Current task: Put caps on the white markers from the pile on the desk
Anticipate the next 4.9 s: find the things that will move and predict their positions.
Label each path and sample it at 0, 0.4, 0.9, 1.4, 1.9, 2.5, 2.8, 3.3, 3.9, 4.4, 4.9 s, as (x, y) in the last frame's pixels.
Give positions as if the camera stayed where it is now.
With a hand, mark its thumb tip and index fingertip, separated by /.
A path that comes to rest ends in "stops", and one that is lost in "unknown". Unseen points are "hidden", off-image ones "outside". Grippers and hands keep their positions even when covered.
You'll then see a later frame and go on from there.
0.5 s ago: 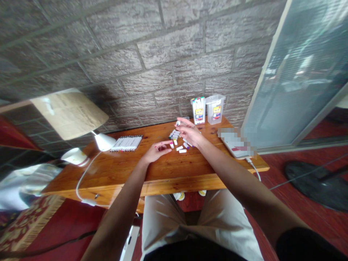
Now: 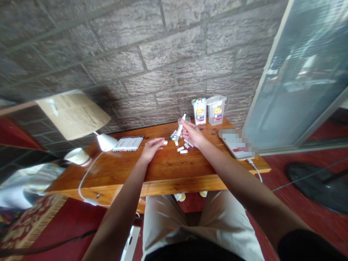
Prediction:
white marker: (181, 128) (184, 131) (181, 132) (178, 136) (182, 131) (180, 133) (177, 136) (180, 132) (178, 135) (180, 133) (184, 130)
right hand: (181, 121)/(180, 124) (181, 120)/(179, 131) (171, 133)/(172, 134) (169, 138)/(168, 137) (174, 132)/(173, 132) (172, 134)/(170, 134) (170, 138)/(168, 137) (172, 132)/(171, 133) (171, 135)/(169, 135) (173, 133)/(173, 134) (176, 127)/(174, 129)

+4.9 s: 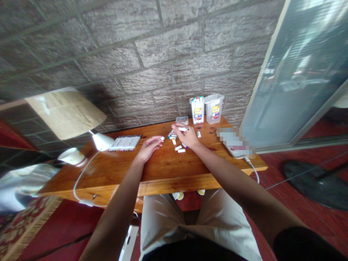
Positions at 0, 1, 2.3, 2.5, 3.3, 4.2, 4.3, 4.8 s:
white marker: (182, 129) (193, 117) (174, 131) (173, 137) (159, 144) (156, 140) stops
white cap with pink end: (162, 138) (164, 142) (170, 143) stops
left hand: (161, 141)/(162, 137) (165, 144)/(164, 142) (164, 142)/(165, 146) (162, 140)/(165, 145) (162, 140)/(164, 145) (155, 134)/(160, 143) (155, 134)/(160, 142) (156, 136)/(161, 140)
right hand: (173, 126)/(172, 128) (184, 117)/(185, 123) (176, 132)/(169, 123) (174, 135)/(166, 128) (169, 140)/(162, 137) (179, 146)/(179, 146) (178, 147)/(178, 145) (189, 113)/(188, 113)

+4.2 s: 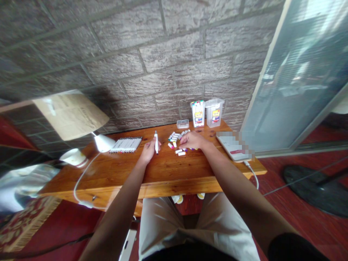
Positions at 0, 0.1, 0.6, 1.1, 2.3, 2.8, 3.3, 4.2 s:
white marker: (157, 142) (156, 142) (158, 143) (158, 143) (162, 149) (162, 149) (163, 148) (155, 140)
white cap with purple end: hidden hidden (189, 120) (194, 120) (176, 132) (172, 135) (169, 137) (151, 130)
left hand: (156, 137)/(161, 145) (156, 137)/(161, 145) (158, 138)/(162, 142) (158, 138)/(162, 142) (165, 145)/(163, 150) (166, 146)/(164, 150) (165, 146)/(164, 151) (154, 137)/(157, 137)
right hand: (180, 149)/(180, 148) (178, 149)/(179, 148) (190, 117)/(188, 116) (194, 116)/(196, 117) (176, 130)/(178, 130) (173, 133)/(174, 132) (171, 136)/(168, 131) (185, 149)/(184, 145)

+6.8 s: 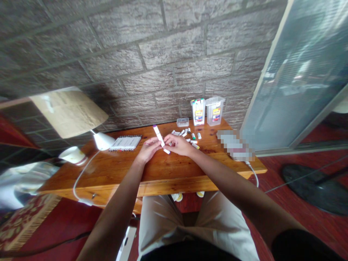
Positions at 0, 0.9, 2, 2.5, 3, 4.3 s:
white marker: (160, 138) (160, 139) (163, 143) (168, 142) (171, 142) (172, 144)
white cap with purple end: (156, 129) (154, 131) (160, 132) (167, 131) (173, 133) (176, 136)
left hand: (161, 142)/(161, 139) (162, 144)/(162, 140) (165, 148)/(165, 143) (168, 152)/(169, 147) (169, 153)/(170, 147) (169, 155)/(171, 150)
right hand: (164, 148)/(164, 143) (166, 153)/(164, 145) (166, 148)/(165, 141) (166, 140)/(167, 141) (175, 127)/(167, 142) (177, 127)/(171, 145)

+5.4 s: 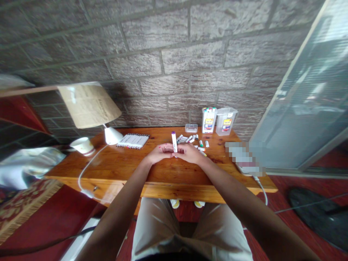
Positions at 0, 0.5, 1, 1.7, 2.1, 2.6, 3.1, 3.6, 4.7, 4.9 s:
white marker: (175, 144) (175, 143) (183, 136) (195, 124) (189, 125) (193, 127) (195, 129) (193, 129) (180, 140) (180, 142)
white cap with purple end: (173, 136) (174, 135) (186, 126) (196, 115) (185, 116) (191, 117) (194, 120) (191, 120) (174, 151) (174, 153)
white marker cap: (176, 154) (176, 154) hidden hidden hidden hidden hidden hidden (188, 129) (187, 130)
left hand: (175, 157)/(177, 150) (175, 157)/(177, 150) (175, 156)/(177, 148) (176, 155)/(176, 151) (175, 154)/(177, 149) (173, 148)/(172, 147) (166, 141)/(166, 142) stops
right hand: (173, 154)/(176, 155) (172, 154)/(178, 154) (178, 144)/(183, 147) (190, 133)/(189, 135) (188, 133)/(187, 127) (193, 127)/(191, 128) (196, 124)/(190, 133) (196, 124)/(192, 136) (182, 138)/(180, 136) (182, 138)/(180, 135)

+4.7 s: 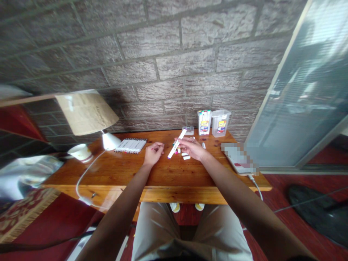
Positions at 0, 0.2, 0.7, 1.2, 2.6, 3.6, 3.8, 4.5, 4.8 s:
white marker: (177, 144) (176, 145) (178, 146) (174, 148) (170, 149) (196, 119) (199, 118) (214, 94) (209, 107)
white cap with purple end: (171, 154) (171, 156) (174, 157) (167, 159) (162, 154) (206, 124) (209, 123) (221, 86) (212, 96)
white marker cap: (184, 132) (183, 133) (182, 135) (183, 137) (180, 142) (185, 113) (189, 113) (207, 102) (206, 117)
right hand: (178, 141)/(176, 139) (178, 141)/(176, 138) (180, 139)/(179, 136) (179, 139)/(180, 140) (179, 139)/(181, 140) (203, 125)/(206, 119) (206, 125)/(209, 119) (217, 84)/(219, 82) (210, 96)/(211, 92)

